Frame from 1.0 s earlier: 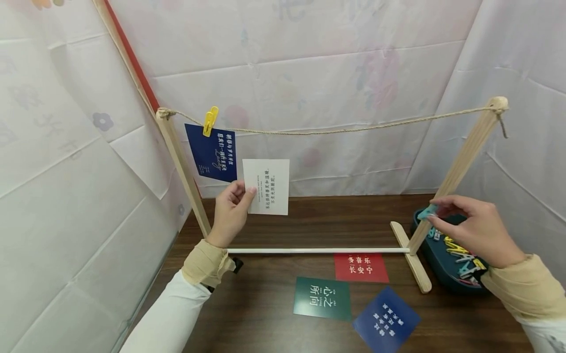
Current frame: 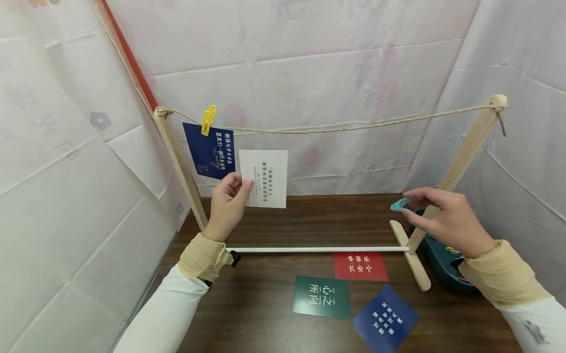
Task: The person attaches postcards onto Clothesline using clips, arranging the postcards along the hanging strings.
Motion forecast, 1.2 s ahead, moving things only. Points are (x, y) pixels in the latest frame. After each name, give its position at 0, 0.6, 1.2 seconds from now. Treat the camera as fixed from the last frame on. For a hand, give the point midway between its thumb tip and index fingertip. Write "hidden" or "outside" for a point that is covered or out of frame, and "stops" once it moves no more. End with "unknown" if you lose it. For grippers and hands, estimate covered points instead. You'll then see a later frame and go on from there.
light blue clothespin: (401, 205) (384, 197) (363, 190)
right hand: (399, 208) (383, 200) (363, 192)

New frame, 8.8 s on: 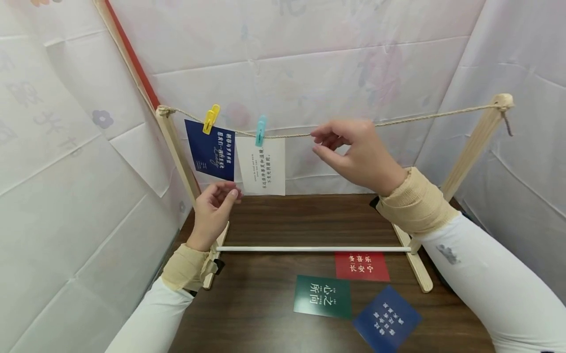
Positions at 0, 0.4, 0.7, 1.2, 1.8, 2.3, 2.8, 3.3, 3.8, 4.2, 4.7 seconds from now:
left hand: (227, 189) (240, 200) (253, 207) (268, 217) (285, 238) (297, 254) (304, 269) (311, 281) (314, 292) stops
right hand: (306, 144) (324, 159) (334, 168) (347, 183) (360, 197) (372, 207) (380, 216) (385, 225) (390, 233) (395, 237) (407, 243)

